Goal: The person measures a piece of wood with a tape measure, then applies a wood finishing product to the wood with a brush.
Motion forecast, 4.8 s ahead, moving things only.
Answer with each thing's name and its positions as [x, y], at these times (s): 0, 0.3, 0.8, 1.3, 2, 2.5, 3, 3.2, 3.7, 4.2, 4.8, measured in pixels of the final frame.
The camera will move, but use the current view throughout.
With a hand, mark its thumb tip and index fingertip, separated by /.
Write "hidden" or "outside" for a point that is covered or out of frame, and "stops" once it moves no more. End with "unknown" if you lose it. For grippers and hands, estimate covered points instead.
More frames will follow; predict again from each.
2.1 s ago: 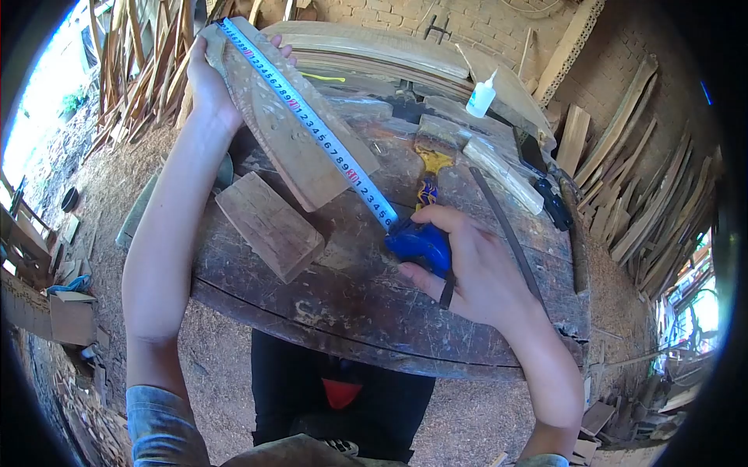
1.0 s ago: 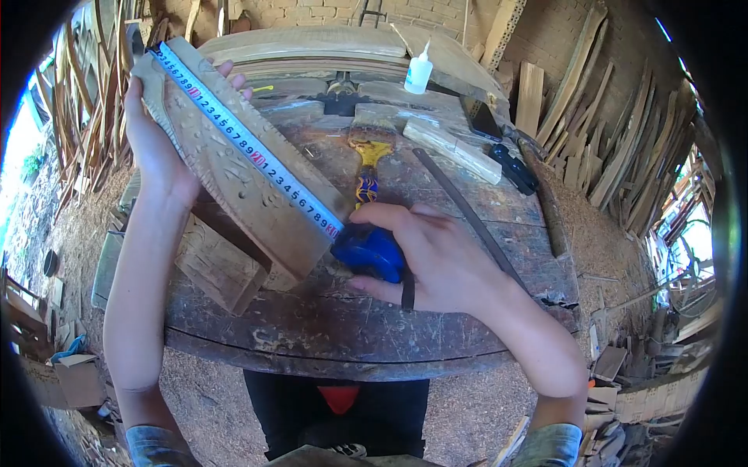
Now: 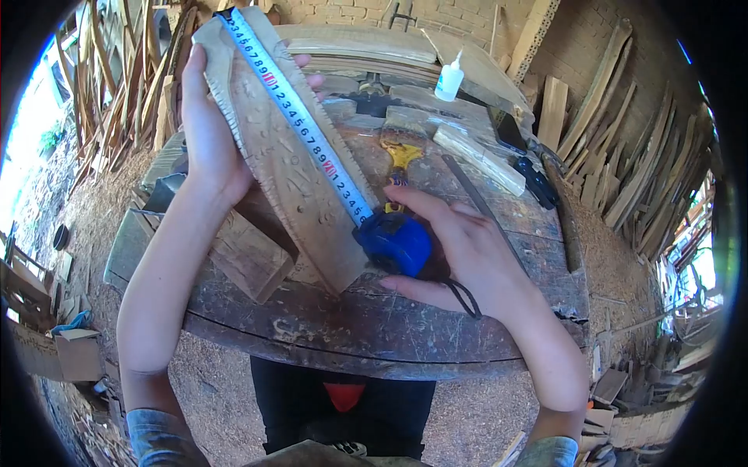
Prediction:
long curved wooden board: [290, 158] [284, 144] [287, 143] [283, 147] [294, 149] [295, 149] [278, 146] [268, 146] [270, 155] [305, 172] [296, 187]
blue tape measure: [394, 243] [386, 250] [388, 250] [368, 215] [290, 89] [288, 83] [286, 82] [255, 86] [253, 81] [285, 32] [274, 47]
left hand: [198, 50]/[288, 47] [188, 52]/[288, 44] [184, 50]/[283, 38] [184, 50]/[286, 40] [192, 54]/[276, 44] [194, 52]/[274, 40] [189, 45]/[276, 23] [185, 44]/[277, 19] [194, 54]/[260, 33] [210, 57]/[276, 43] [213, 57]/[274, 48]
right hand: [393, 278]/[395, 192] [390, 294]/[383, 195] [389, 293]/[385, 192] [389, 275]/[396, 180] [400, 262]/[393, 193] [401, 258]/[393, 192] [264, 138]/[277, 16] [232, 120]/[266, 22] [235, 100]/[268, 50] [263, 53]/outside [266, 82]/[302, 11]

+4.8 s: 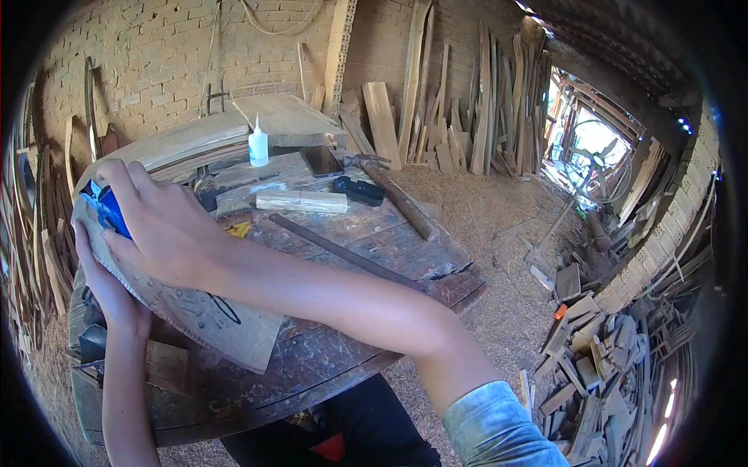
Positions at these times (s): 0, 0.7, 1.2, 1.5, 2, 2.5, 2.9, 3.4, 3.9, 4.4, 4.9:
long curved wooden board: [169, 299] [171, 299] [168, 289] [168, 290] [168, 289] [169, 288] [168, 282] [165, 280] [165, 280] [177, 278] [123, 194]
blue tape measure: [110, 210] [146, 241] [208, 278] [207, 278] [207, 278] [208, 276] [214, 274] [215, 273] [216, 267] [229, 239] [257, 201]
left hand: [79, 226]/[113, 200] [84, 228]/[117, 206] [89, 223]/[134, 203] [90, 223]/[133, 205] [88, 221]/[132, 203] [93, 218]/[134, 200] [105, 211]/[133, 196] [107, 211]/[128, 206] [103, 219]/[136, 216] [134, 228]/[149, 233] [90, 206]/[104, 199]
right hand: [115, 236]/[116, 175] [144, 263]/[147, 212] [204, 298]/[196, 247] [203, 295]/[191, 250] [201, 291]/[189, 249] [205, 292]/[193, 246] [211, 298]/[202, 242] [213, 301]/[204, 239] [208, 295]/[205, 237] [212, 251]/[222, 217] [230, 212]/[247, 166]

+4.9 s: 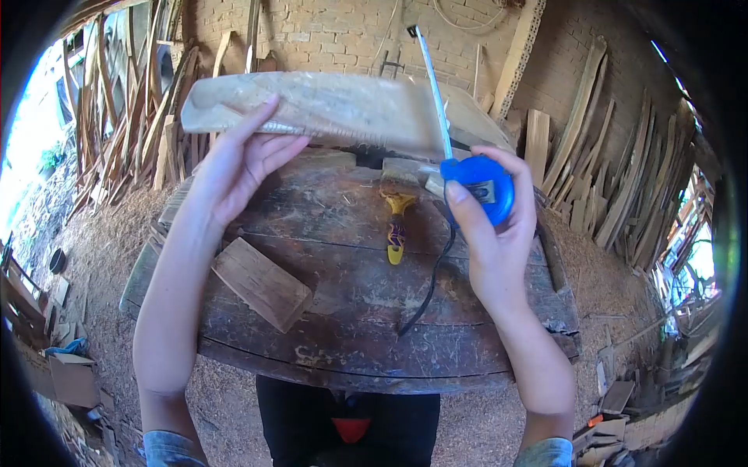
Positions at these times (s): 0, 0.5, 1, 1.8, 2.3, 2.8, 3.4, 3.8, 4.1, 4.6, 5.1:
long curved wooden board: [313, 111] [312, 93] [309, 81] [307, 82] [307, 82] [307, 80] [302, 80] [295, 84] [311, 120] [340, 165] [348, 174]
blue tape measure: [479, 190] [455, 201] [457, 199] [465, 196] [465, 199] [465, 198] [463, 201] [464, 207] [466, 227] [427, 238] [419, 233]
left hand: [271, 104]/[285, 106] [281, 106]/[295, 107] [260, 98]/[284, 96] [255, 99]/[277, 94] [251, 97]/[276, 95] [248, 97]/[275, 92] [246, 96]/[272, 91] [236, 93]/[267, 89] [261, 92]/[287, 113] [330, 128]/[330, 179] [345, 143]/[345, 187]
right hand: [450, 187]/[479, 153] [425, 206]/[460, 162] [428, 205]/[464, 160] [445, 193]/[469, 159] [443, 195]/[467, 161] [443, 195]/[467, 161] [443, 197]/[464, 163] [443, 205]/[465, 164] [434, 235]/[462, 180] [397, 245]/[428, 189] [396, 238]/[420, 189]

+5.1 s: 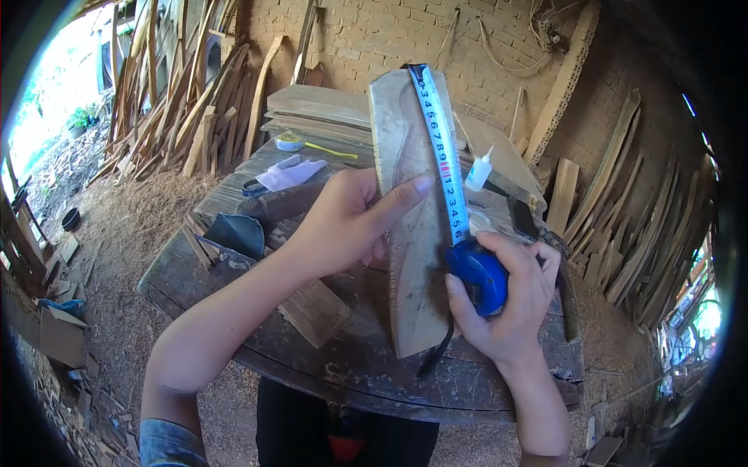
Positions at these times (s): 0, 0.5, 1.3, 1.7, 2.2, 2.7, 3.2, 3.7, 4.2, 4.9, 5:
long curved wooden board: [418, 210] [415, 212] [400, 213] [353, 181] [343, 174] [330, 174] [325, 177] [326, 176] [326, 182] [332, 187] [333, 186]
blue tape measure: [477, 276] [453, 276] [442, 275] [426, 290] [426, 290] [432, 297] [427, 295] [424, 300] [421, 299] [420, 307] [422, 307]
left hand: [424, 182]/[410, 221] [424, 184]/[405, 223] [397, 170]/[390, 209] [325, 114]/[332, 144] [309, 109]/[318, 138] [298, 113]/[307, 114] [298, 116]/[312, 120] [291, 113]/[303, 112] [299, 119]/[312, 122] [306, 122]/[322, 127] [306, 120]/[322, 126]
right hand: [452, 276]/[486, 237] [431, 281]/[461, 242] [420, 284]/[455, 246] [408, 297]/[431, 260] [411, 297]/[430, 261] [415, 308]/[443, 259] [410, 312]/[438, 259] [408, 311]/[436, 263] [407, 317]/[430, 266] [406, 324]/[428, 273] [406, 324]/[430, 273]

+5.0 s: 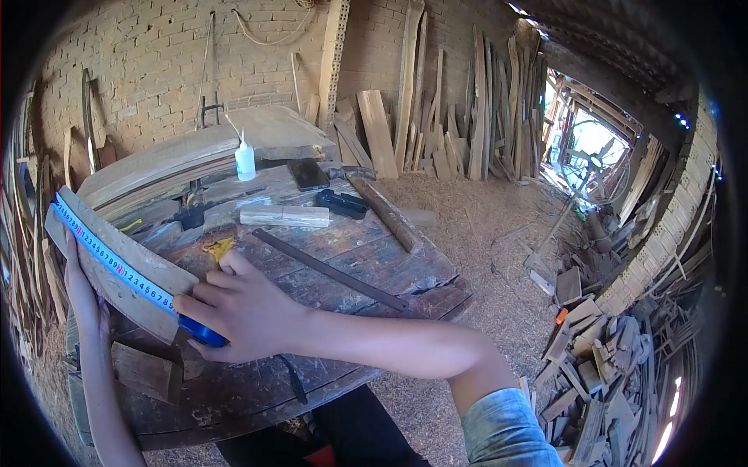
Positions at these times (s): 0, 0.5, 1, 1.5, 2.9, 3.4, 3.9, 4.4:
blue tape measure: [202, 329] [202, 329] [202, 329] [202, 329] [206, 307] [209, 321] stops
right hand: [206, 349]/[184, 300] [200, 340]/[182, 300] [200, 342]/[185, 302] [200, 343]/[185, 303] [174, 319]/[201, 279] [179, 307]/[208, 273] [188, 302]/[205, 271] [189, 302]/[199, 272]

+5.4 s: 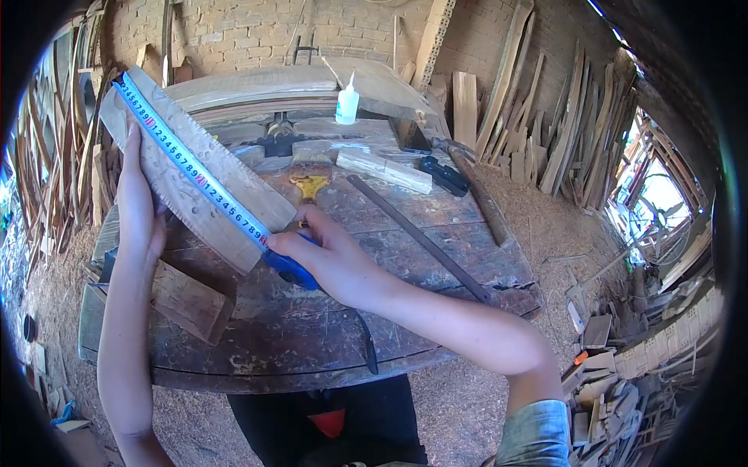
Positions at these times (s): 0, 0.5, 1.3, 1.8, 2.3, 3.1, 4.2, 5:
left hand: [134, 127]/[157, 125] [146, 125]/[174, 136] [152, 126]/[178, 148] [160, 130]/[182, 152] [137, 125]/[172, 139] [133, 131]/[168, 129] [120, 130]/[148, 135] [119, 130]/[153, 127]
right hand: [270, 239]/[275, 225] [273, 228]/[276, 230] [276, 229]/[281, 228] [279, 225]/[276, 232] [274, 225]/[271, 226] [287, 221]/[277, 220] [275, 237]/[274, 255] [277, 231]/[276, 250]

